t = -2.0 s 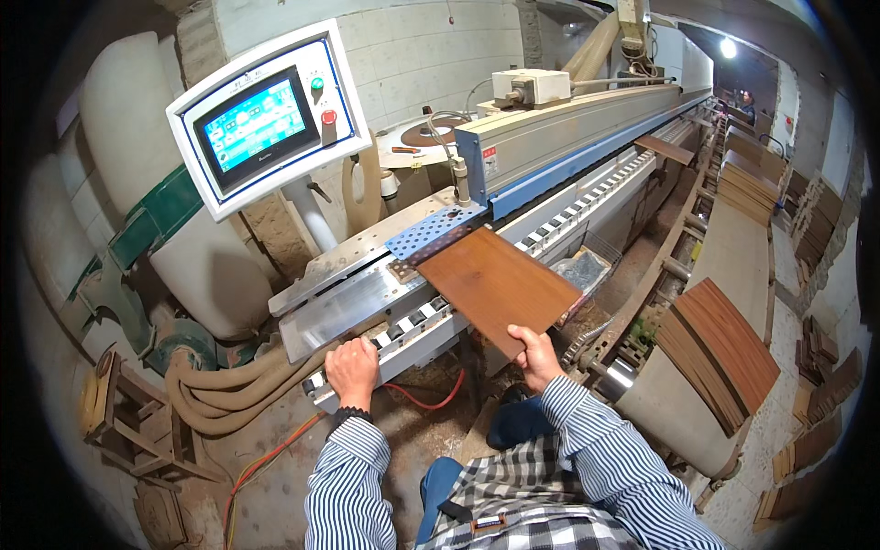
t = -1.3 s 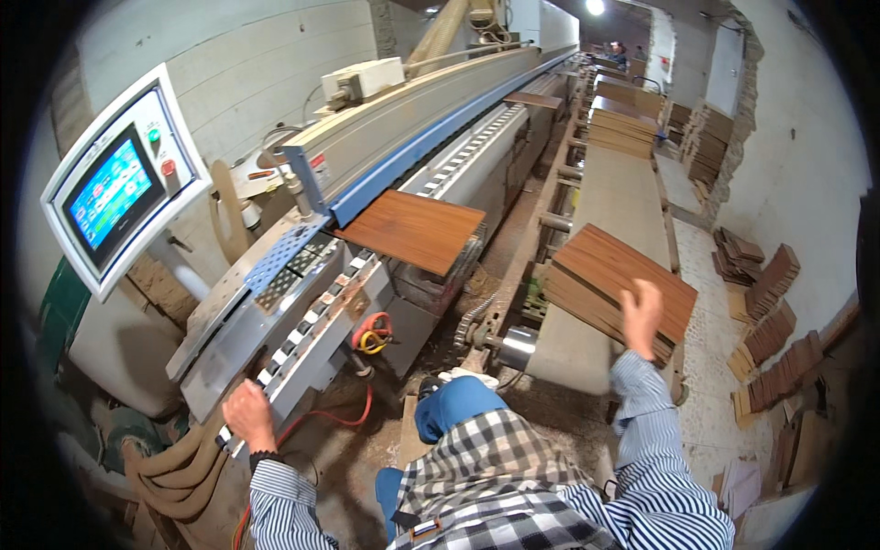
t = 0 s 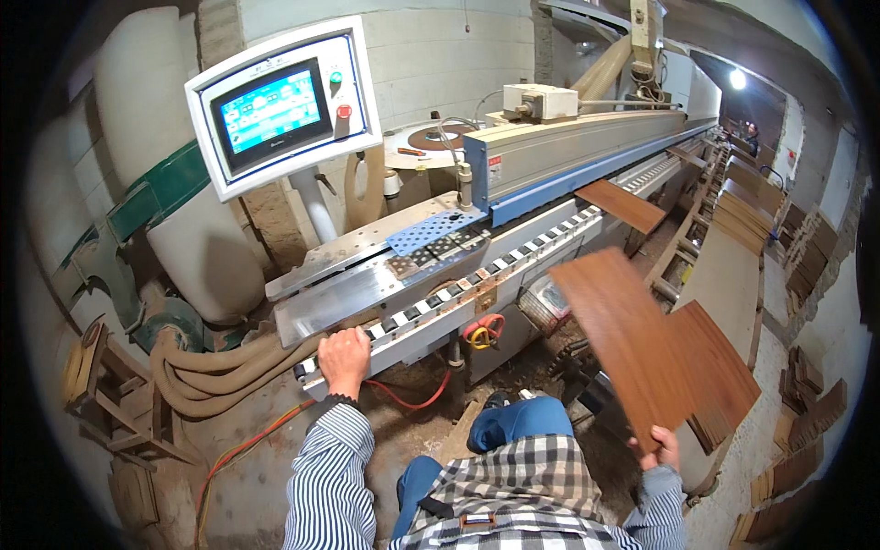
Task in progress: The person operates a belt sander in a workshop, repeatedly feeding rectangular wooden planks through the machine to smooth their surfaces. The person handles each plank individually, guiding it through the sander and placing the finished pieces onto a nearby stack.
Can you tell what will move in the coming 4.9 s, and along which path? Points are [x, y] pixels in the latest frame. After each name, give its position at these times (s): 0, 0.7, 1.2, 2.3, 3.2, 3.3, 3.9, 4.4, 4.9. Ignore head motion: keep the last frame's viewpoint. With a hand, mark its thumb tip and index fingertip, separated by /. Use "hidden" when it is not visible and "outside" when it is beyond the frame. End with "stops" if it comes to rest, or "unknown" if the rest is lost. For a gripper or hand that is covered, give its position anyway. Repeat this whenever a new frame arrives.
brown wooden plank: [626, 337] [425, 320] [436, 311] [541, 261] [638, 202] stops
brown wooden plank: [715, 360] [715, 360] [715, 360] [715, 360] [718, 382] [719, 387] [625, 338] [438, 311] [425, 307]
right hand: [657, 430]/[653, 411] [433, 390]/[428, 398] [441, 376]/[436, 380] [571, 305]/[562, 319] [738, 445]/[734, 446] [735, 460]/[731, 460] [654, 422]/[649, 411] [473, 377]/[463, 372] [434, 380]/[431, 388]

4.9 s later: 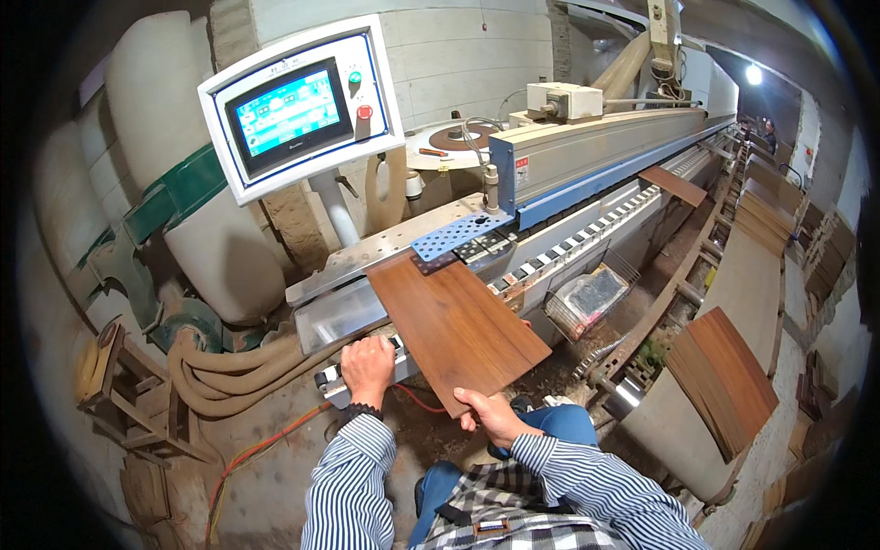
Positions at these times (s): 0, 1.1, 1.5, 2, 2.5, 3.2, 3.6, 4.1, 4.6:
brown wooden plank: [458, 326] [549, 282] [661, 224] stops
brown wooden plank: [727, 371] [727, 371] [727, 371] [731, 373] [732, 400] [528, 329] [449, 333] [459, 329] [503, 303]
right hand: [458, 389]/[455, 397] [552, 324]/[546, 333] [645, 338]/[644, 338] [754, 429]/[747, 433] [737, 473]/[732, 473] [572, 391]/[563, 377] [456, 401]/[455, 414] [459, 391]/[455, 400] [510, 358]/[503, 372]

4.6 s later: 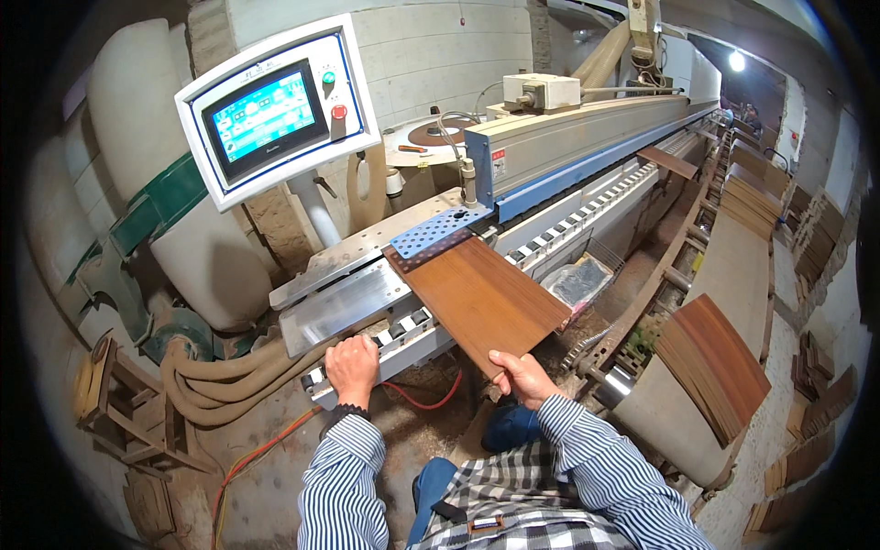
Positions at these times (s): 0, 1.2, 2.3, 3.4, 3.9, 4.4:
brown wooden plank: [478, 298] [660, 165] stops
brown wooden plank: [719, 357] [720, 355] [530, 332] [436, 322] [481, 297] [536, 269]
right hand: [494, 353]/[489, 367] [746, 406]/[740, 411] [594, 394]/[591, 373] [463, 374]/[458, 383] [506, 340]/[501, 351] [558, 299]/[551, 314]

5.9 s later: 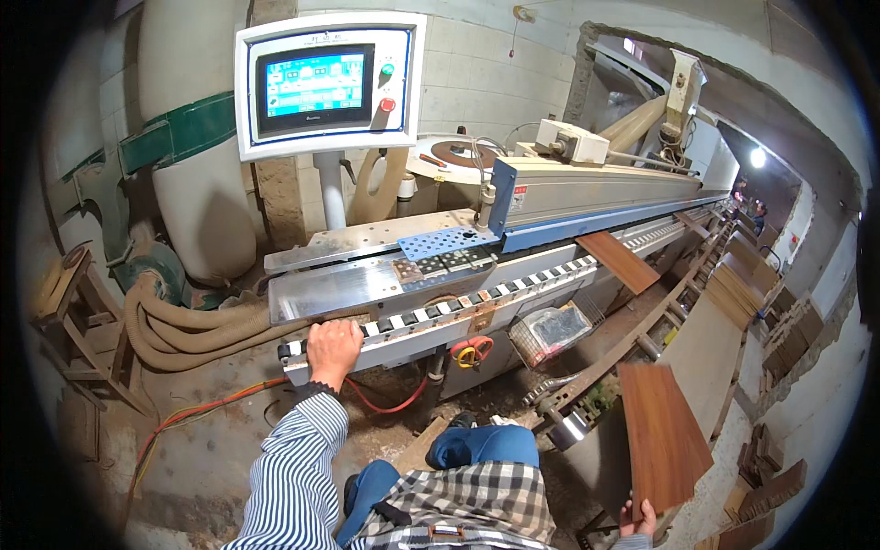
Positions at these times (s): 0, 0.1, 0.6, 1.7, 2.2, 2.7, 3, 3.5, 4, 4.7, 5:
brown wooden plank: [663, 433] [616, 392] [446, 329] [488, 306] [524, 297] [653, 237] stops
brown wooden plank: hidden [672, 421] [672, 421] [672, 421] [672, 421] [672, 421] [669, 425] [672, 451] [590, 379] [432, 323] [435, 320]
right hand: [648, 499]/[643, 493] [628, 475]/[620, 466] [463, 399]/[444, 398] [462, 373]/[452, 391] [518, 346]/[506, 365] [669, 437]/[682, 431] [687, 475]/[688, 484] [673, 522]/[666, 523] [613, 469]/[611, 454] [414, 397]/[408, 406] [411, 394]/[405, 403]

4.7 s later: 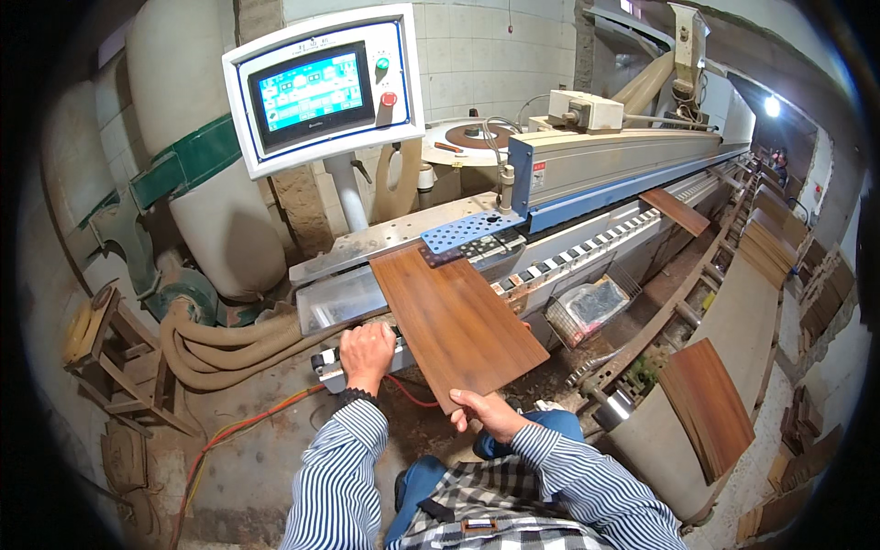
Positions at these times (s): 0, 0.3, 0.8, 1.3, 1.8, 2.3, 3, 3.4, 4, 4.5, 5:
brown wooden plank: [458, 323] [460, 320] [493, 313] [545, 292] [679, 213] stops
brown wooden plank: [710, 403] [710, 403] [710, 403] [710, 403] [710, 403] [709, 405] [715, 427] [585, 339] [460, 321] [471, 319] [506, 305]
right hand: [454, 392]/[449, 402] [451, 390]/[446, 399] [475, 375]/[469, 380] [534, 340]/[524, 353] [642, 341]/[630, 350] [727, 458]/[724, 465] [706, 499]/[704, 497] [630, 416]/[627, 398] [459, 391]/[453, 411] [460, 388]/[452, 403] [503, 366]/[497, 389]

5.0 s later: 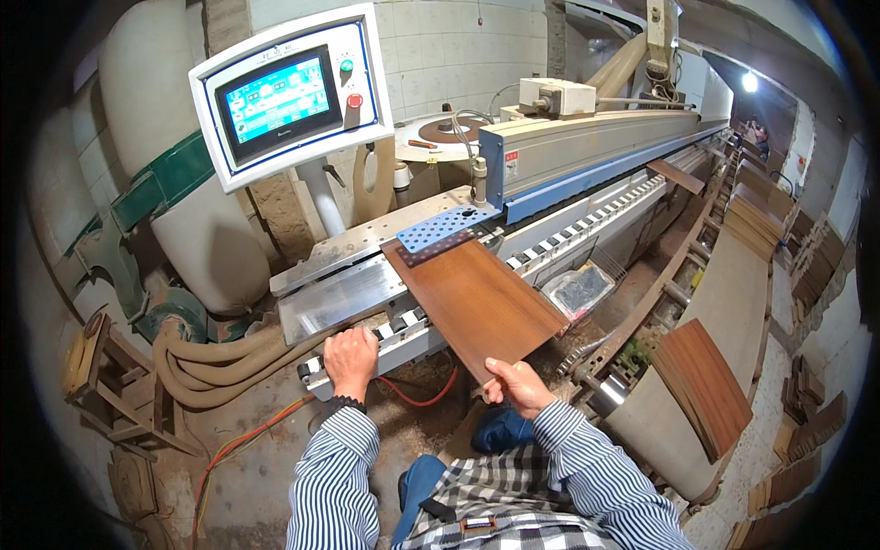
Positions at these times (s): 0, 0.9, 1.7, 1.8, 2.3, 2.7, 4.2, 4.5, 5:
brown wooden plank: [477, 304] [651, 214] stops
brown wooden plank: [705, 382] [705, 382] [715, 432] [713, 433] [560, 322] [457, 324] [517, 280] [554, 267] [554, 267]
right hand: [490, 362]/[486, 385] [689, 374]/[700, 368] [714, 489]/[711, 487] [702, 492]/[703, 484] [618, 401]/[614, 380] [480, 380]/[472, 369] [539, 319]/[532, 330] [599, 310]/[590, 326] [719, 440]/[725, 444]

